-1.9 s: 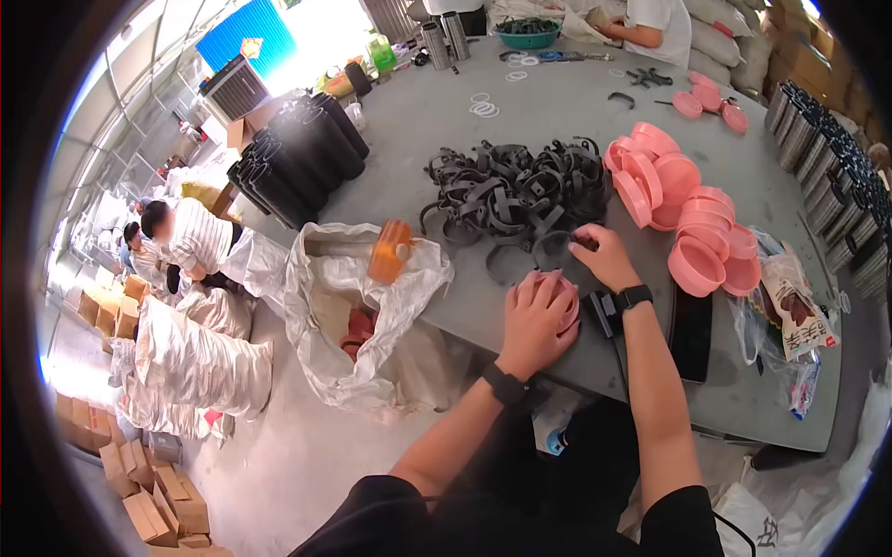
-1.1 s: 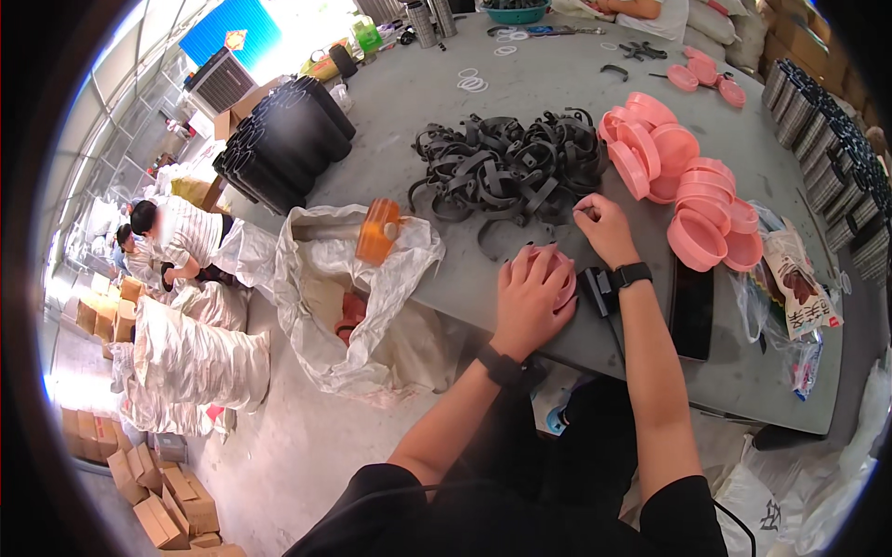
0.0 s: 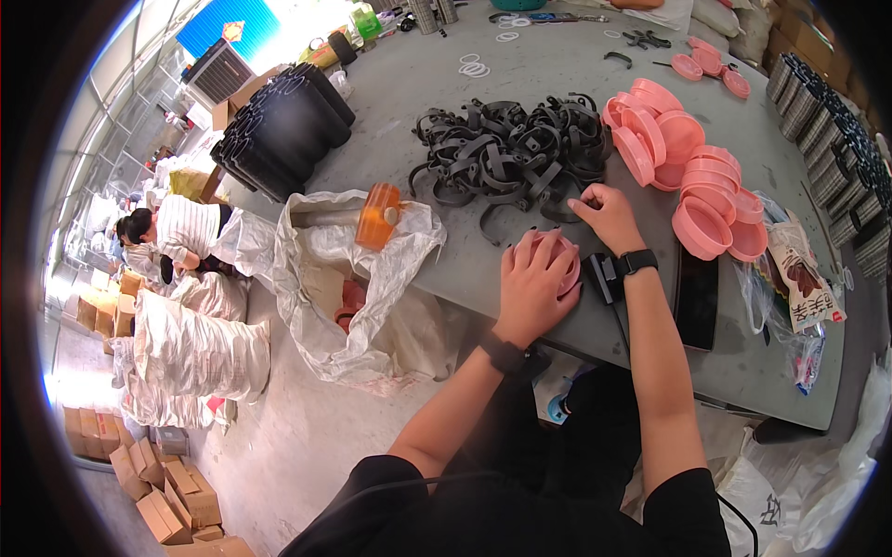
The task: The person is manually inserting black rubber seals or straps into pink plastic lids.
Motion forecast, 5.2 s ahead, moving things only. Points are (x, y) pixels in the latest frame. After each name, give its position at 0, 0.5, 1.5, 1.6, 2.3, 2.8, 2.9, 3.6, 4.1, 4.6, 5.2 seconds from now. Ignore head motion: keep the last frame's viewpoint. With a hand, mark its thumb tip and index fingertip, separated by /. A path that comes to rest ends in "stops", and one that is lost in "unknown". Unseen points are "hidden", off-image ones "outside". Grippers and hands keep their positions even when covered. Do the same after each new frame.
pink plastic lid: (551, 263) (551, 263) (551, 263) (551, 263) (539, 257) (536, 268) (540, 266) (538, 245) stops
black rubber strap: (560, 205) (559, 205) (559, 205) (559, 205) (582, 185) (581, 204) (584, 201) (554, 243) (559, 243) (554, 240) (563, 244)
right hand: (570, 204)/(584, 208) (570, 205)/(583, 208) (569, 214)/(580, 209) (569, 214)/(580, 210) (568, 196)/(590, 208) (556, 208)/(571, 226) (561, 200)/(575, 216) (548, 250)/(549, 243) (550, 281)/(559, 263) (547, 275)/(551, 261) (551, 274)/(558, 260)

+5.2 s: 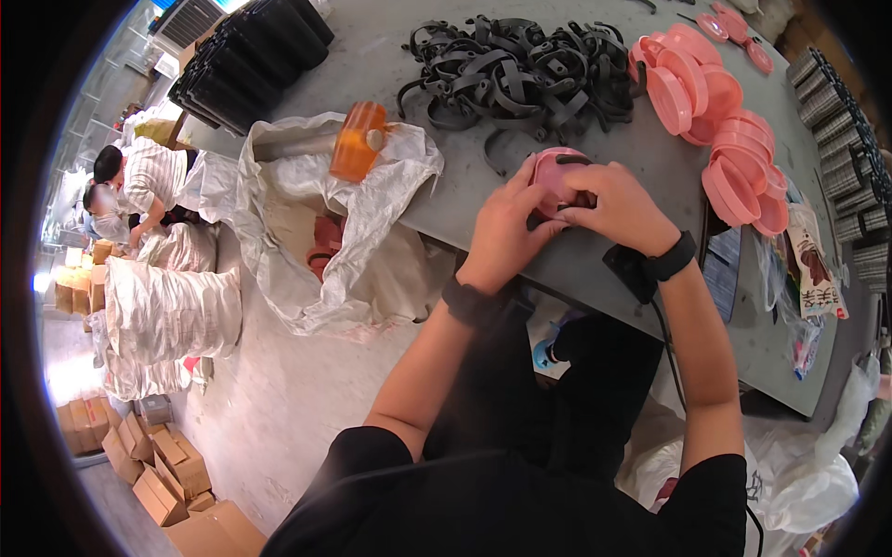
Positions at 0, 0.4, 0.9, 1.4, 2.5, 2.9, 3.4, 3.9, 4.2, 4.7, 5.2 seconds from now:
pink plastic lid: (560, 182) (566, 188) (570, 196) (571, 196) (575, 199) (574, 205) (575, 204) (578, 200) (572, 199) (564, 210) (557, 220)
black rubber strap: (584, 185) (596, 184) (603, 201) (604, 203) (610, 209) (608, 219) (603, 222) (601, 205) (590, 204) (571, 200) (530, 196)
left hand: (561, 228)/(548, 205) (564, 224)/(547, 203) (563, 231)/(552, 214) (562, 229)/(553, 210) (568, 234)/(560, 215) (564, 237)/(555, 221) (562, 235)/(553, 213) (596, 221)/(577, 191) (594, 223)/(573, 183) (579, 215)/(552, 175) (534, 178)/(518, 154)
right hand: (567, 219)/(577, 203) (578, 175)/(583, 160) (586, 168)/(594, 165) (591, 158)/(604, 161) (574, 169)/(596, 161) (575, 177)/(595, 169) (567, 174)/(587, 168) (603, 170)/(596, 190) (593, 199)/(592, 175) (579, 202)/(585, 183) (576, 211)/(588, 189)

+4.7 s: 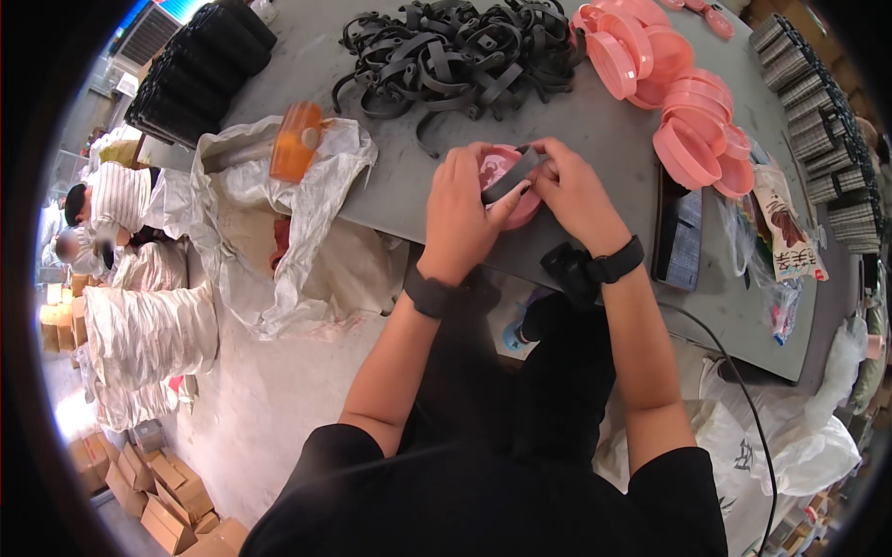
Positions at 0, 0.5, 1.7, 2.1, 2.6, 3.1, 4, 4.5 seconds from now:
pink plastic lid: (506, 187) (501, 197) (496, 181) (305, 184) hidden hidden hidden hidden
black rubber strap: (513, 175) (470, 176) (451, 166) (264, 192) hidden hidden hidden hidden
pink plastic lid: (686, 153) (686, 153) (683, 146) (570, 138) (525, 176) (518, 179) stops
black rubber strap: (426, 117) (426, 117) (426, 117) (426, 117) (426, 117) (437, 115) (513, 124) (532, 67)
left hand: (522, 190)/(489, 152) (470, 157)/(453, 134) (444, 169)/(452, 158) (260, 216)/(261, 200) (399, 205)/(389, 178) (524, 223)/(511, 181) (519, 225)/(510, 192) (592, 262)/(584, 228)
right hand: (522, 177)/(529, 157) (519, 187)/(531, 163) (672, 154)/(684, 146) (614, 133)/(598, 128) (551, 137)/(551, 119) (493, 119)/(478, 117) (512, 140)/(499, 125) (582, 82)/(568, 71)

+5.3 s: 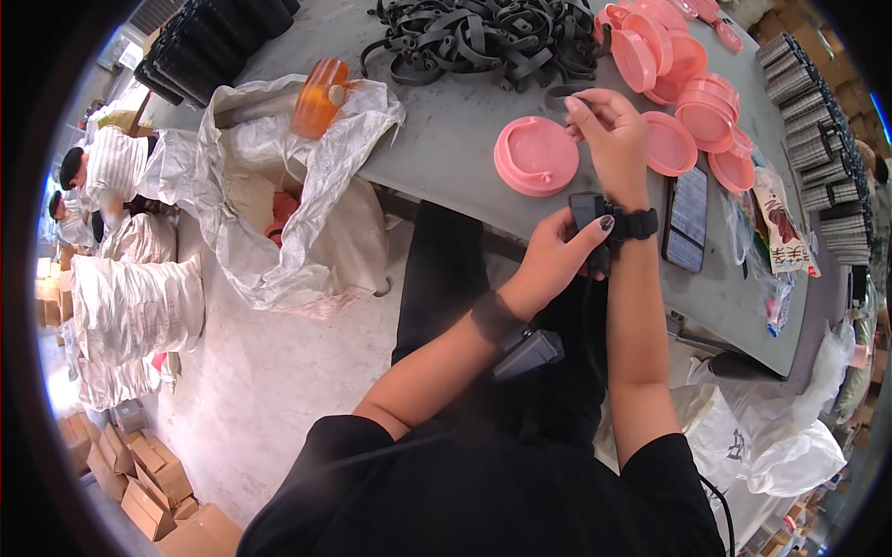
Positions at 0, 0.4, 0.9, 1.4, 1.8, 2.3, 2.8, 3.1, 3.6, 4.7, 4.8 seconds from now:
black rubber strap: (564, 95) (577, 106) (643, 114) (580, 153) (575, 158) (568, 151) (562, 149) (560, 152) (575, 162) (556, 124) (550, 126)
left hand: (603, 219)/(608, 223) (608, 219)/(604, 226) (530, 166)/(528, 135) (532, 187)/(530, 166) (532, 195)/(526, 173) (534, 193)/(521, 172) (528, 185)/(529, 171) (529, 181)/(522, 169) (533, 188)/(524, 175) (537, 185)/(539, 137) (545, 193)/(548, 138)
right hand: (565, 105)/(571, 102) (594, 105)/(593, 105) (635, 115)/(651, 103) (551, 192)/(561, 176) (548, 194)/(557, 173) (556, 191)/(561, 169) (555, 186)/(561, 164) (551, 190)/(552, 168) (549, 126)/(555, 120) (537, 131)/(532, 118) (542, 136)/(537, 126)

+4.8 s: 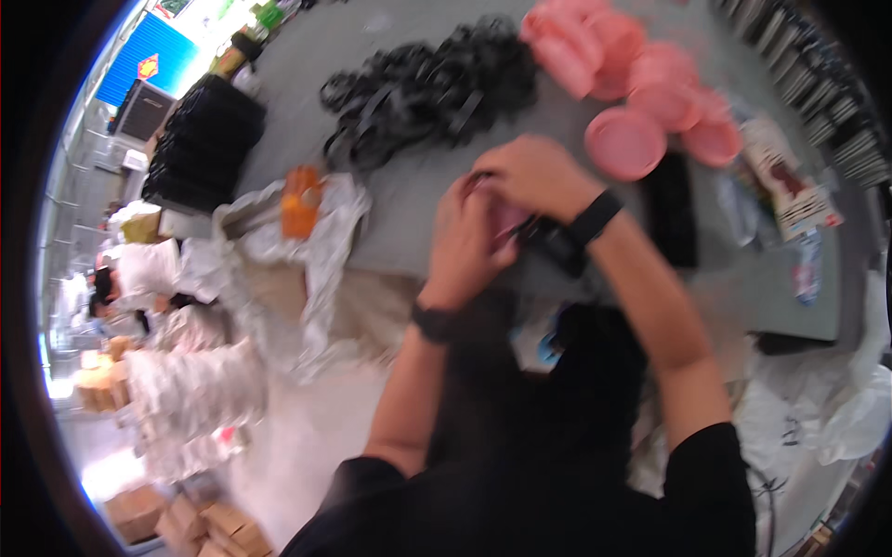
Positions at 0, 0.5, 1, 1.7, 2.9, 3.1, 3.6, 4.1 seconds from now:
pink plastic lid: (502, 209) (494, 230) (500, 239) (513, 229) (501, 237) (471, 241) (288, 299) hidden
black rubber strap: (489, 175) (522, 238) (527, 251) (527, 198) (471, 220) (435, 221) hidden hidden
pink plastic lid: (624, 143) (624, 143) (624, 143) (624, 143) (624, 143) (624, 143) (624, 143) (587, 147)
left hand: (510, 239)/(492, 187) (496, 258)/(475, 195) (505, 270)/(485, 196) (533, 262)/(506, 197) (465, 230)/(470, 204) (426, 239)/(429, 215) (260, 294)/(246, 284) (474, 215)/(467, 179)
right hand: (487, 187)/(483, 176) (489, 200)/(495, 185) (502, 215)/(511, 205) (518, 203)/(525, 192) (512, 212)/(518, 197) (529, 199)/(532, 191) (533, 201)/(533, 199) (581, 182)/(593, 156)

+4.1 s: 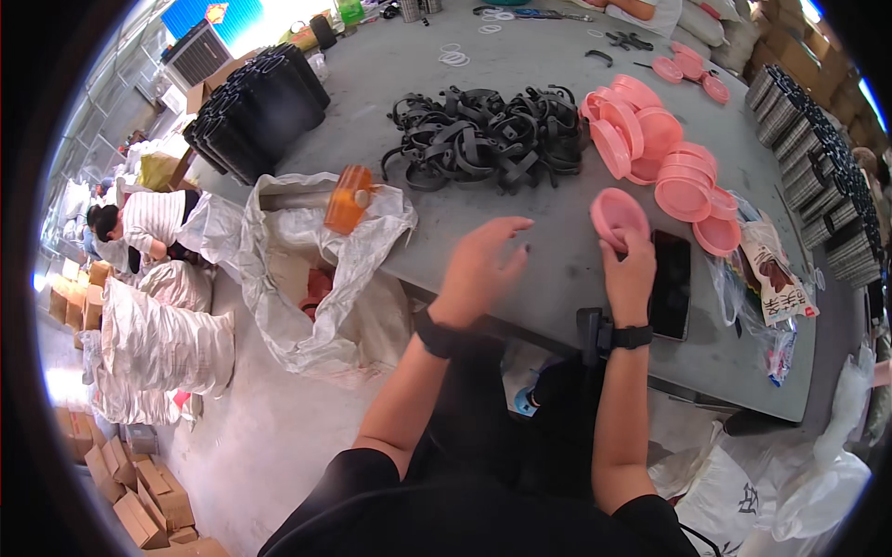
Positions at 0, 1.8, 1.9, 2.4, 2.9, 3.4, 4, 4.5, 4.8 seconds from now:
pink plastic lid: (620, 220) (561, 252) (560, 252) (550, 250) (548, 250) (550, 252) (551, 250) (556, 252) (560, 258)
black rubber strap: hidden (601, 259) (602, 260) (574, 249) (570, 246) (580, 254) (586, 255) (590, 258) (596, 266)
left hand: (520, 253)/(521, 221) (555, 291)/(536, 252) (554, 295)/(537, 256) (539, 284)/(537, 254) (539, 281)/(538, 261) stops
right hand: (608, 249)/(623, 229) (581, 268)/(594, 266) (583, 268)/(596, 267) (557, 282)/(563, 265) (560, 281)/(559, 266) (572, 229)/(576, 228) (574, 225)/(581, 220) (559, 228)/(578, 222) (567, 234)/(586, 229)

